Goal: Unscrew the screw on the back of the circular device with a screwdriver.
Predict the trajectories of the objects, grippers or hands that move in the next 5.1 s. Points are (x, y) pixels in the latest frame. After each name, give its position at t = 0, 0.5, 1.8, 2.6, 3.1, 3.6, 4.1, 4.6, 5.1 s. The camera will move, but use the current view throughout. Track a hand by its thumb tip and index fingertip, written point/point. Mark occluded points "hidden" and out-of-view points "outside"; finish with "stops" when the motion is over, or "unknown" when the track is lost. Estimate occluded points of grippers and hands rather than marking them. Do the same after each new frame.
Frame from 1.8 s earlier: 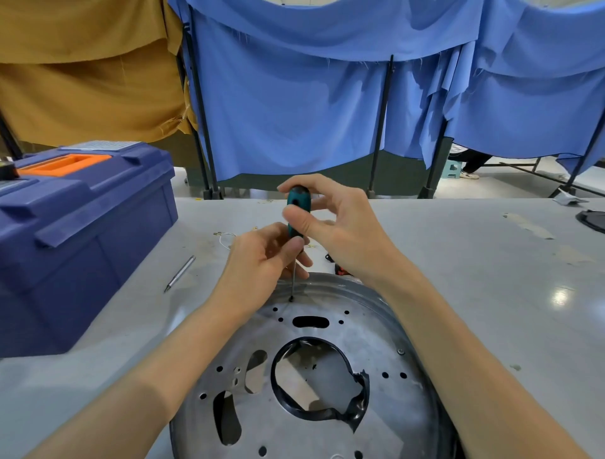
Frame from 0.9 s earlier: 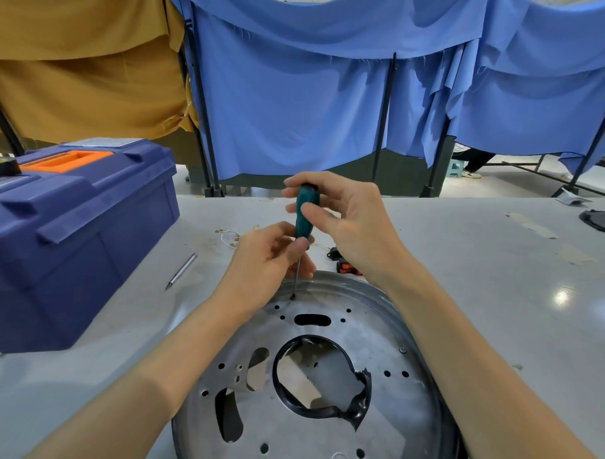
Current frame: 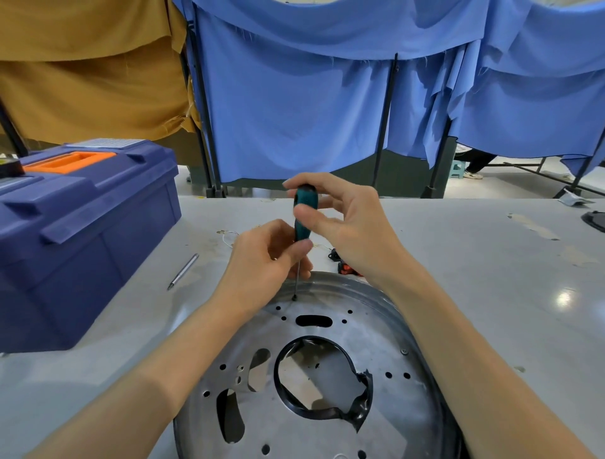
left hand: (308, 242)/(306, 243) (314, 248)/(296, 244) (320, 249)/(300, 245) (315, 248)/(301, 246) (309, 236)/(306, 245) (302, 240)/(305, 243) (314, 244)/(302, 237) (301, 238)/(314, 239) (306, 239)/(308, 243)
right hand: (296, 212)/(287, 190) (291, 213)/(285, 181) (290, 214)/(287, 190) (290, 213)/(285, 184) (306, 214)/(296, 179) (300, 209)/(290, 186) (289, 211)/(287, 184) (303, 216)/(302, 177) (308, 207)/(299, 185)

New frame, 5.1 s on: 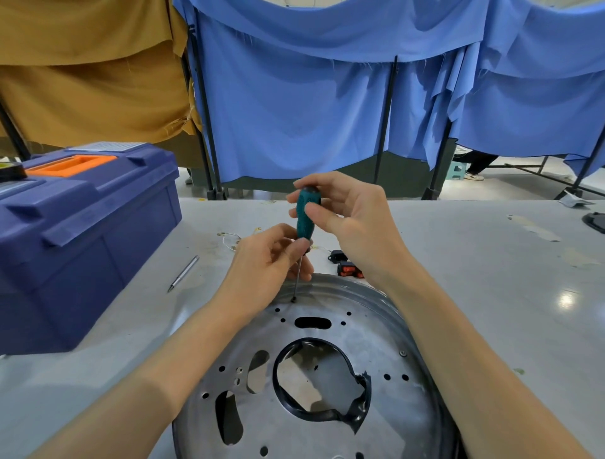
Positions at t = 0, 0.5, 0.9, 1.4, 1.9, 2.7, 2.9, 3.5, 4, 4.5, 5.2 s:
teal-handled screwdriver: (305, 228) (307, 235) (304, 234) (305, 230) (307, 227) (318, 220) (368, 183) (337, 265) stops
left hand: (304, 241)/(307, 245) (320, 251)/(304, 242) (319, 249)/(304, 243) (316, 242)/(311, 247) (305, 236)/(311, 242) (324, 263)/(309, 244) (305, 265)/(307, 253) (307, 281)/(308, 281) (284, 285)/(289, 282) (278, 284)/(293, 279) (280, 280)/(297, 276)
right hand: (306, 210)/(298, 188) (290, 212)/(288, 189) (292, 211)/(287, 188) (295, 211)/(295, 181) (308, 207)/(297, 188) (319, 193)/(314, 164) (355, 169)/(335, 159) (332, 277)/(323, 273) stops

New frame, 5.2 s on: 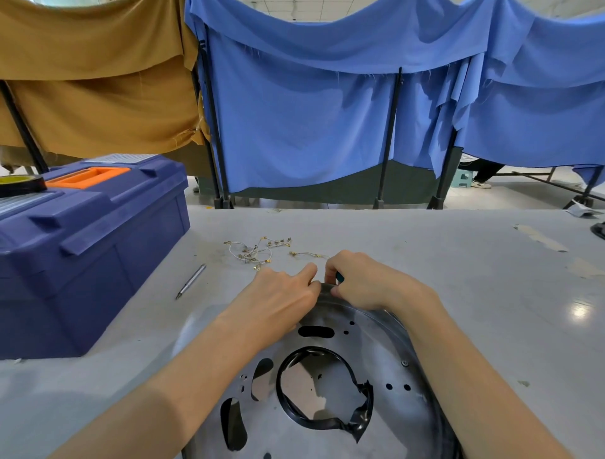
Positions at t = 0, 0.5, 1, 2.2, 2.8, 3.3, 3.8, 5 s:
left hand: (284, 289)/(301, 285) (277, 301)/(291, 297) (283, 287)/(299, 284) (290, 286)/(298, 283) (293, 294)/(296, 295) (282, 288)/(292, 285) (266, 306)/(277, 299) (298, 285)/(300, 280)
right hand: (334, 284)/(324, 281) (335, 285)/(324, 282) (335, 285)/(326, 281) (333, 286)/(328, 285) (335, 286)/(329, 288) stops

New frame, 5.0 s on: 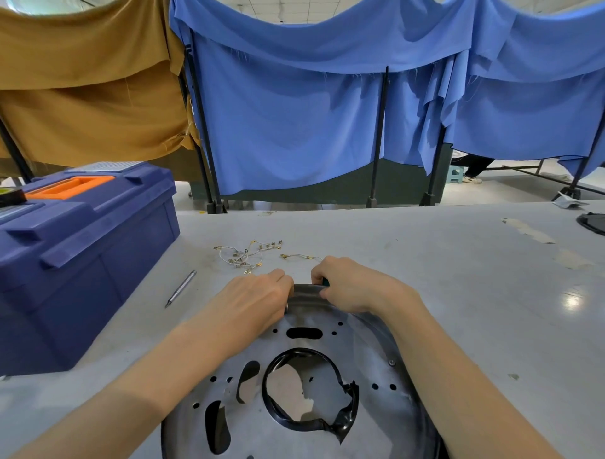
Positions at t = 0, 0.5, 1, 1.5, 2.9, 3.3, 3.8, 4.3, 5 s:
teal-handled screwdriver: (325, 282) (326, 282) (335, 256) (510, 342) (380, 279) (361, 276) (374, 192) (332, 235) (332, 237)
round metal device: (304, 392) (304, 391) (304, 390) (304, 390) (296, 375) (290, 379) (303, 383) stops
long silver screw: (286, 307) (276, 301) (294, 255) (391, 286) (396, 305) (396, 305) (396, 305) (396, 305) hidden
long silver screw: (391, 362) (391, 362) (391, 362) (391, 362) (391, 362) (391, 362) (391, 362) (391, 362) (307, 307)
left hand: (287, 288)/(289, 283) (280, 270)/(283, 268) (307, 253)/(312, 253) (306, 290)/(304, 283) (265, 277)/(275, 278) (299, 285)/(307, 268) (286, 285)/(299, 277) (286, 282)/(300, 270) (285, 282)/(300, 268)
right hand: (324, 287)/(321, 293) (326, 287)/(320, 293) (303, 266)/(311, 279) (401, 290)/(405, 297) (351, 310)/(366, 299) (338, 295)/(345, 293) (360, 190)/(355, 168) (325, 214)/(333, 203) (327, 214)/(332, 204)

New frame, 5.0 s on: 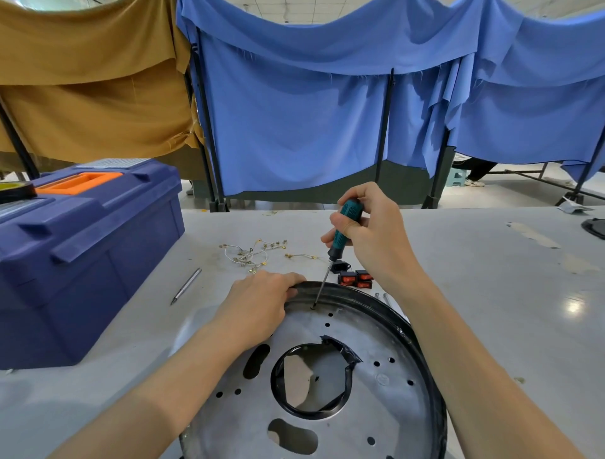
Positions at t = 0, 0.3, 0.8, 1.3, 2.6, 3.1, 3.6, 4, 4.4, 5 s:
teal-handled screwdriver: (340, 238) (339, 239) (327, 236) (315, 233) (317, 239) (316, 236) (317, 236) stops
left hand: (292, 281)/(306, 267) (293, 282)/(308, 267) (324, 238)/(333, 234) (326, 241)/(317, 243) (328, 249)/(312, 254) (323, 242)/(321, 254) (323, 244)/(321, 259) (322, 245)/(322, 259) (324, 244)/(324, 254) (326, 245)/(323, 251)
right hand: (335, 214)/(341, 205) (333, 216)/(338, 205) (321, 220)/(312, 194) (307, 219)/(296, 190) (312, 219)/(304, 182) (314, 222)/(303, 184) (318, 218)/(307, 186) (322, 223)/(307, 189) (316, 221)/(305, 186) (318, 220)/(304, 196)

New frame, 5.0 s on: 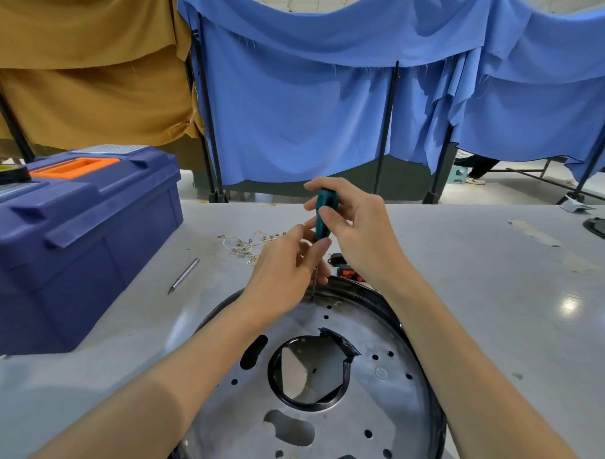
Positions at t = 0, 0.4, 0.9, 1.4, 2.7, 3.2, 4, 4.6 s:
right hand: (319, 211)/(305, 186) (318, 215)/(306, 186) (310, 212)/(303, 191) (300, 213)/(299, 189) (322, 211)/(303, 179) (317, 216)/(302, 186) (313, 212)/(304, 170) (317, 210)/(308, 189)

